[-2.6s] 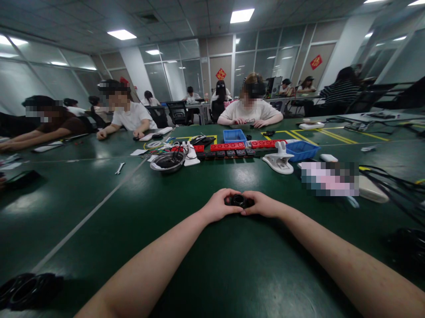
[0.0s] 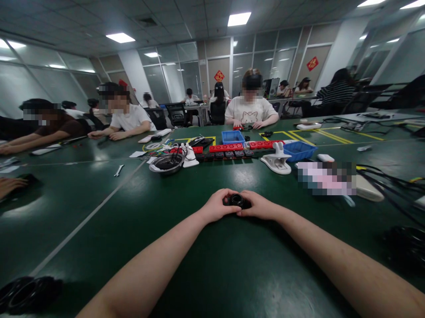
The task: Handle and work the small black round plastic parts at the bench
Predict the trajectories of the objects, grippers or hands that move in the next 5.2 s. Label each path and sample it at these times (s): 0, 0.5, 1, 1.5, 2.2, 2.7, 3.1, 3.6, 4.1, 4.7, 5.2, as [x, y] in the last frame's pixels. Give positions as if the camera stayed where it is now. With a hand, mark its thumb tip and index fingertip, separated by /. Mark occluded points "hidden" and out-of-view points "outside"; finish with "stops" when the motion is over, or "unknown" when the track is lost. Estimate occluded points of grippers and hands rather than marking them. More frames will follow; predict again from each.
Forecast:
black round plastic ring: [236, 199] [236, 199] [237, 200] [236, 200] [237, 201] [237, 200] [234, 198] [235, 199] [230, 191] [232, 192] [234, 194]
left hand: [240, 210]/[239, 196] [241, 211]/[239, 195] [243, 211]/[237, 198] [240, 211]/[239, 197] [240, 212]/[240, 196] [243, 212]/[238, 198] [242, 207]/[234, 196] [239, 209]/[239, 195] [233, 198]/[231, 186] [236, 200]/[234, 185] [235, 203]/[236, 183]

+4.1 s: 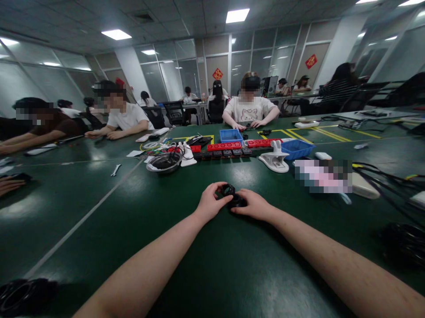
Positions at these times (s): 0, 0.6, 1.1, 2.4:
black round plastic base part: [237, 201] [235, 201] [242, 198] [243, 191]
right hand: [233, 210]/[233, 201] [236, 193]/[235, 185] [231, 202]/[231, 187] [239, 197]/[242, 187]

